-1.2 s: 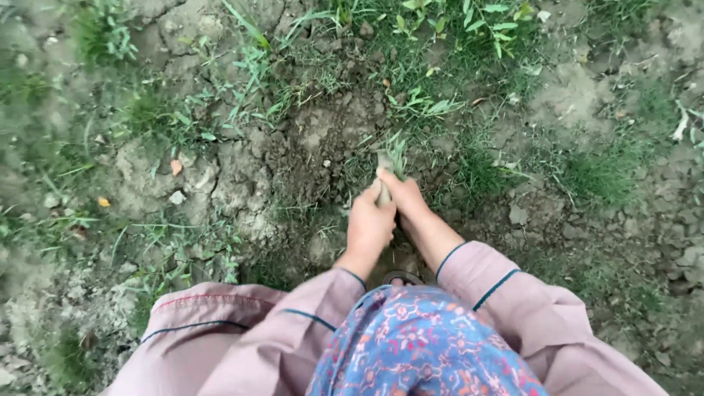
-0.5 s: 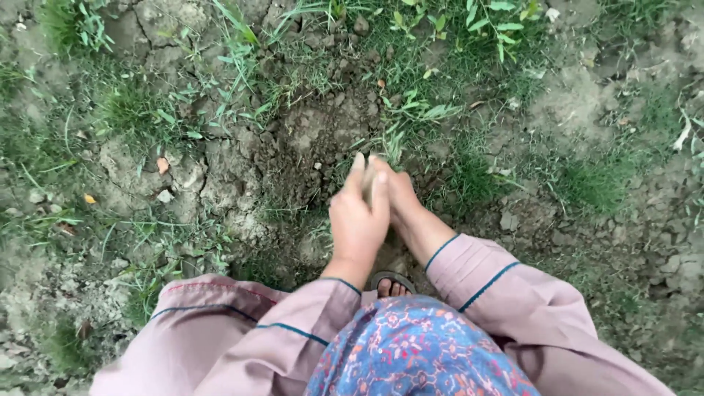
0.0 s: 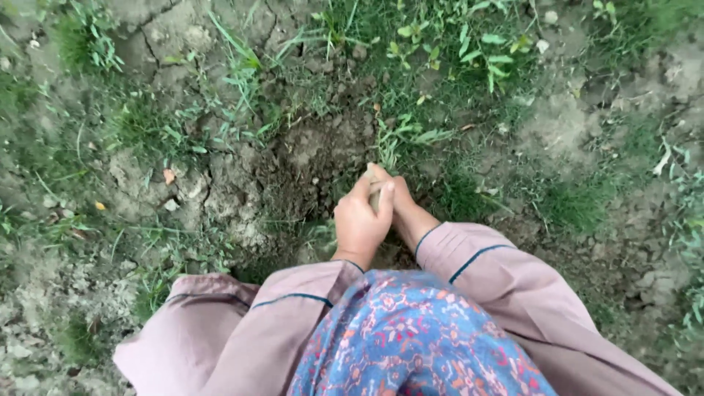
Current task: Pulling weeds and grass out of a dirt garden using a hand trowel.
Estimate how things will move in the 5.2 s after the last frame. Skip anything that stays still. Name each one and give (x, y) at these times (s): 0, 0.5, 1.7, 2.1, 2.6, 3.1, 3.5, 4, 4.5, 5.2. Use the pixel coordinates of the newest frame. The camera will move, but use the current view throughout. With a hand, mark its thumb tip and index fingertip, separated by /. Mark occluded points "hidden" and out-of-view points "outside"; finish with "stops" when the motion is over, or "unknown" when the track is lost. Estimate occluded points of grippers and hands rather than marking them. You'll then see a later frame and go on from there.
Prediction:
hand trowel with pale wooden handle: (373, 180) (365, 179) (367, 167) (368, 170) (366, 164) (368, 167) (369, 164) (365, 171) (366, 168) (364, 189)
bunch of green weeds and grass: (387, 161) (385, 161) (381, 161) (379, 164) (404, 173) (401, 135) (397, 140) (378, 155) (436, 132) (358, 170)
left hand: (391, 184)/(374, 175) (374, 188)/(364, 196) (366, 206)/(366, 179) (365, 211)/(364, 180) (370, 210)/(361, 180) (374, 211)/(367, 180) (373, 213)/(369, 182) (372, 213)/(370, 184) (370, 214)/(369, 183) (373, 216)/(371, 199)
right hand: (373, 165)/(368, 182) (370, 164)/(367, 180) (370, 163)/(373, 173) (369, 167)/(374, 177) (405, 145)/(410, 147) (389, 105)/(410, 112) (389, 119)/(398, 112) (372, 155)/(365, 147) (447, 90)/(457, 83) (359, 176)/(352, 161)

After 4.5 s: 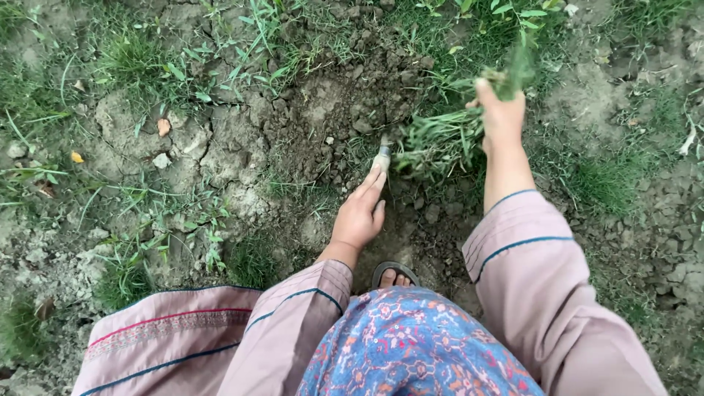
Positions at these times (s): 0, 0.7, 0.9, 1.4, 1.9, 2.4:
hand trowel with pale wooden handle: (383, 155) (375, 176) (386, 156) stops
bunch of green weeds and grass: (460, 123) (375, 156) (430, 136) (423, 110) (421, 114) (420, 116)
left hand: (382, 204)/(385, 172) (382, 205)/(382, 187) (382, 205)/(386, 172) stops
right hand: (480, 78)/(491, 72) (374, 162)/(369, 145) (437, 113)/(438, 106) (422, 80)/(437, 73) (431, 86)/(435, 76) (429, 91)/(436, 80)

